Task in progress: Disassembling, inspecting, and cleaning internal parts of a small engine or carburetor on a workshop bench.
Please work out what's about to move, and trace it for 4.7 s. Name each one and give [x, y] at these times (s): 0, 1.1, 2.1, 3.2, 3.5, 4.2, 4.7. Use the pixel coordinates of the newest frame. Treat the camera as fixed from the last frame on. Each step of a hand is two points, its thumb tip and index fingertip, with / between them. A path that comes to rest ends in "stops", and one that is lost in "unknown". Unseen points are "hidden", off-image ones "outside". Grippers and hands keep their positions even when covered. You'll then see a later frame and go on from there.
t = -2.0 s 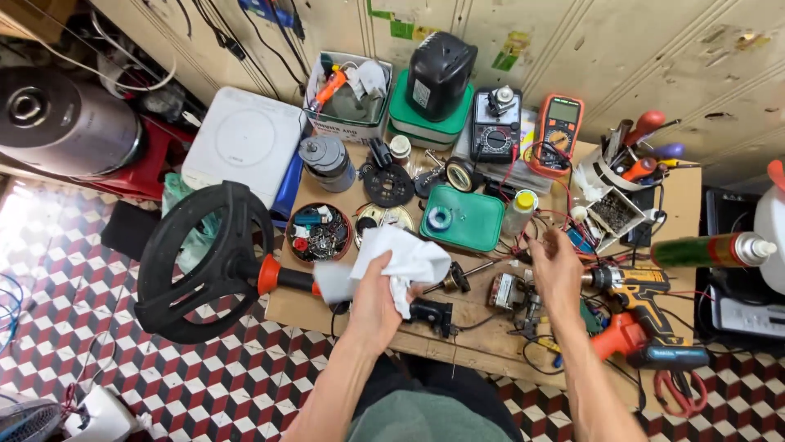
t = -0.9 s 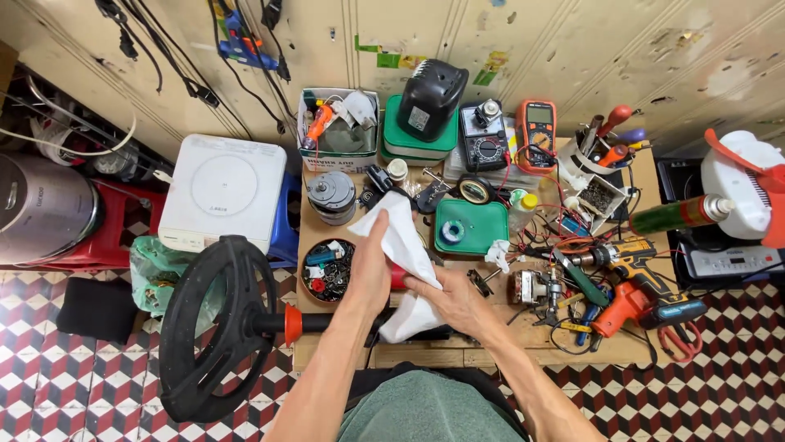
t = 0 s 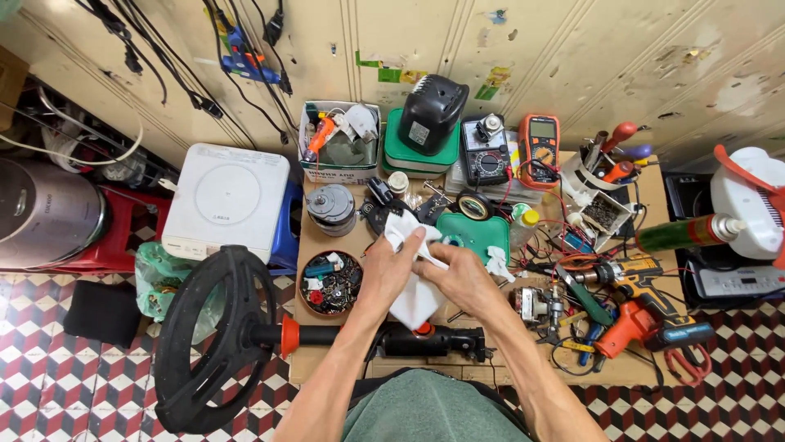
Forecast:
large white tissue sheet: [413, 264] [409, 242] [392, 225] [366, 128] [367, 125] [395, 118] [396, 127]
left hand: [423, 233]/[422, 238] [401, 210]/[412, 208] [389, 252]/[383, 213] [367, 135]/[364, 131] [368, 137]/[366, 127] [396, 141]/[394, 129] [516, 251]/[509, 252]
right hand: [418, 263]/[422, 261] [421, 240]/[407, 253] [415, 206]/[383, 217] [446, 298]/[446, 296] [439, 313]/[438, 313] [546, 278]/[555, 275] [546, 272]/[546, 258]

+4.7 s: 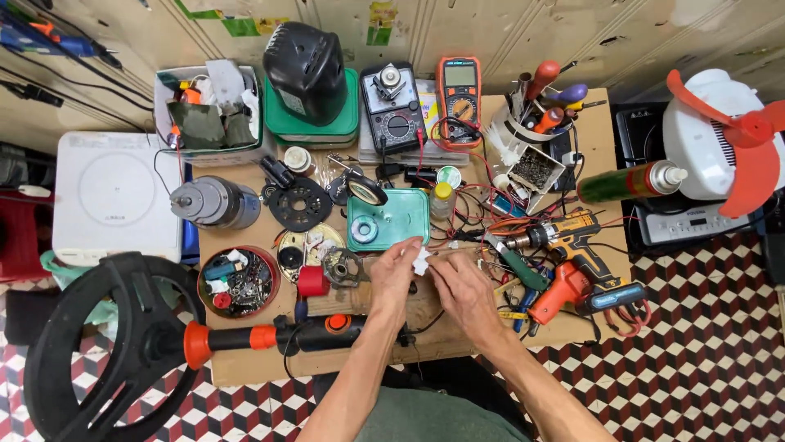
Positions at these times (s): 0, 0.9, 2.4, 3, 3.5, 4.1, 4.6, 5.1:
torn white tissue scrap: [421, 260] [421, 266] [456, 237] stops
small folded white tissue wad: hidden hidden [413, 273] [350, 298] [368, 258] [386, 290] [403, 322] [380, 316]
clear plastic bottle: [442, 203] [442, 203] [442, 203] [443, 200] [479, 197] [468, 342] [457, 326] [423, 315]
yellow bottle cap: [443, 189] [443, 189] [443, 189] [442, 187] [512, 144] [448, 314] [430, 301] [399, 302]
left hand: [414, 242]/[417, 239] [409, 246]/[410, 233] [414, 279]/[420, 268] [355, 297]/[350, 282] [360, 266]/[369, 244] [444, 347]/[458, 321] [432, 326]/[436, 304] [411, 315]/[399, 298]
right hand: [434, 273]/[432, 258] [441, 256]/[434, 250] [432, 274]/[422, 273] [440, 210]/[453, 173] [481, 204]/[468, 187] [458, 381]/[441, 346] [441, 348]/[455, 295] [418, 345]/[427, 295]

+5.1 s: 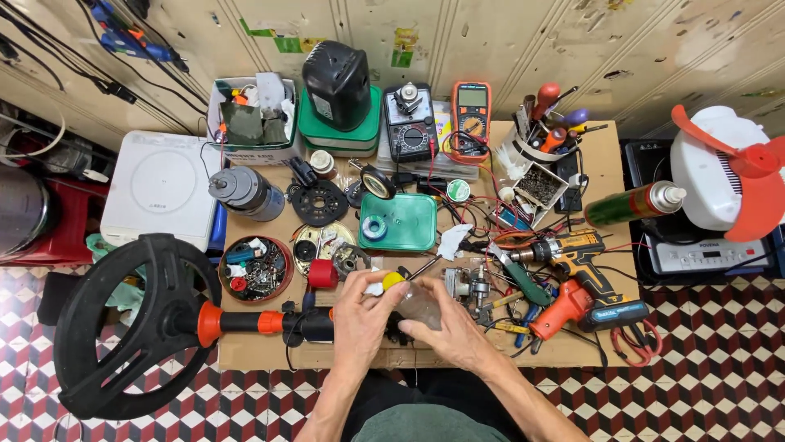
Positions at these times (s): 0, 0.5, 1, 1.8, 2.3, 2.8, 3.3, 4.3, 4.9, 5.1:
small folded white tissue wad: [374, 289] [398, 271] [418, 255] [411, 217] [403, 245] [378, 266] [333, 251] [364, 237] [327, 286] [335, 289]
clear plastic bottle: [417, 304] [446, 286] [446, 266] [508, 276] [456, 280] [406, 294] [371, 273] [484, 204] [454, 203] [450, 208]
yellow bottle cap: [394, 281] [438, 273] [437, 253] [416, 218] [408, 222] stops
left hand: [403, 289]/[393, 276] [448, 292]/[439, 257] [457, 260]/[428, 237] [427, 229]/[407, 205] [400, 246]/[401, 230] [374, 281]/[370, 248] [338, 268]/[311, 219] [358, 248]/[348, 228] [325, 296]/[325, 280] [332, 299]/[332, 285]
right hand: [409, 324]/[421, 281] [444, 297]/[449, 258] [446, 281]/[456, 243] [485, 290]/[513, 254] [441, 301]/[456, 250] [406, 307]/[406, 253] [369, 288]/[372, 229] [475, 207]/[501, 183] [442, 213]/[462, 187] [442, 220]/[463, 187]

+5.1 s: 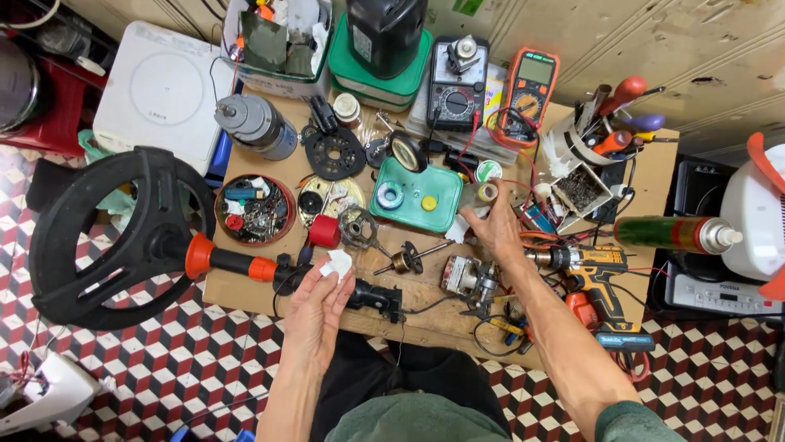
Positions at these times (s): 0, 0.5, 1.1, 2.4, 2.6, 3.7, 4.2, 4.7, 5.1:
small folded white tissue wad: [336, 264] [387, 285] [462, 298] [449, 262] [454, 269] [477, 326] [485, 332] [492, 332] [492, 345]
motor rotor with shaft and end plate: [406, 259] [406, 259] [407, 260] [430, 272] [433, 279] [448, 308] [450, 318] [461, 327] [457, 321]
left hand: [332, 276]/[333, 258] [378, 293]/[381, 274] [397, 284]/[391, 254] [435, 315]/[423, 266] [434, 328]/[441, 273] [429, 329]/[449, 315] [438, 374]/[451, 319] [434, 377]/[462, 324] [442, 352]/[461, 318]
right hand: [464, 207]/[497, 176] [420, 286]/[401, 288] [477, 311]/[473, 302] [474, 273]/[462, 262] [470, 284]/[462, 261] [479, 342]/[470, 317] [478, 344]/[478, 328] [490, 344]/[487, 323] [490, 359]/[486, 340]

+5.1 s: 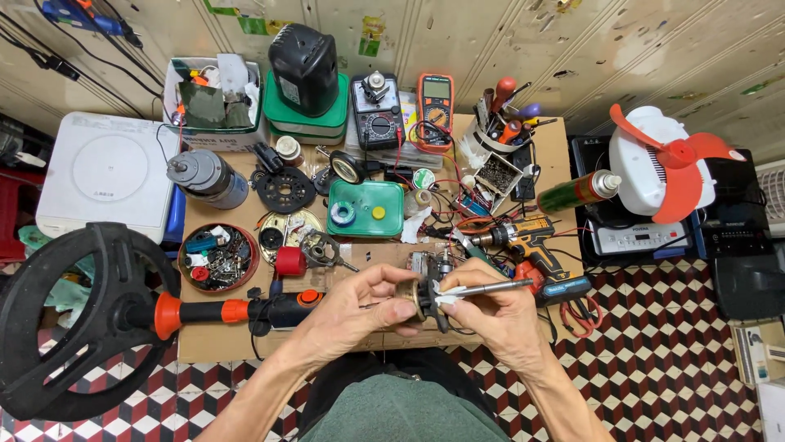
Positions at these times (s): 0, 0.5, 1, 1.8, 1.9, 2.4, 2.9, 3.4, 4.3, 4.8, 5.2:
small folded white tissue wad: [449, 296] [457, 292] [451, 286] [455, 276] [458, 272] [467, 277] [470, 270] [471, 271] [471, 263] [472, 263] [518, 260]
motor rotor with shaft and end plate: [423, 298] [427, 301] [425, 292] [434, 285] [436, 278] [445, 290] [446, 285] [450, 281] [441, 273] [436, 272] [426, 270]
left hand: [408, 304]/[420, 283] [397, 293]/[418, 285] [424, 326]/[415, 273] [445, 319]/[422, 270] [438, 307]/[422, 261] [428, 284]/[456, 294] [462, 319]/[438, 265] [457, 314]/[442, 269] [446, 305]/[434, 262] [439, 303]/[430, 266] [431, 297]/[414, 255]
right hand: [450, 307]/[443, 294] [456, 302]/[452, 290] [449, 300]/[445, 284] [457, 288]/[447, 272] [460, 284]/[449, 274] [474, 280]/[456, 264] [473, 281]/[459, 252] [474, 282]/[460, 256] [485, 272]/[464, 253] [488, 272]/[464, 252] [539, 269]/[530, 251]

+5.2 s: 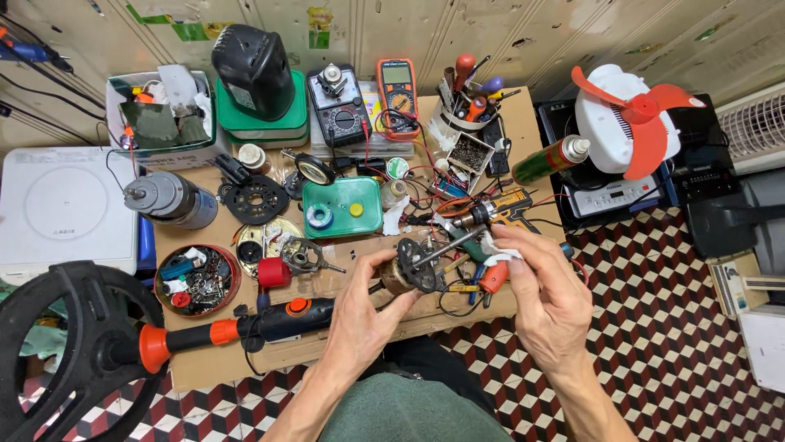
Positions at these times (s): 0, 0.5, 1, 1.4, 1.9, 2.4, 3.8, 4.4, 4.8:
small folded white tissue wad: [497, 249] [440, 257] hidden hidden hidden hidden hidden [386, 265] [388, 273]
motor rotor with shaft and end plate: [408, 269] [409, 274] [409, 276] [423, 278] [411, 283] [412, 278] [368, 266] [331, 273] [365, 306]
left hand: [417, 296]/[394, 255] [406, 301]/[396, 258] [415, 303]/[401, 259] [404, 304]/[423, 261] [405, 314]/[410, 264] [408, 308]/[411, 265] [358, 266]/[372, 263] [320, 270]/[340, 262] [371, 314]/[371, 292]
right hand: [518, 256]/[508, 238] [459, 268]/[452, 244] [453, 298]/[426, 273] [448, 278]/[445, 276] [434, 299]/[429, 286] [432, 286]/[432, 281] [387, 287]/[373, 297] [400, 275]/[376, 278] [392, 274]/[385, 264]

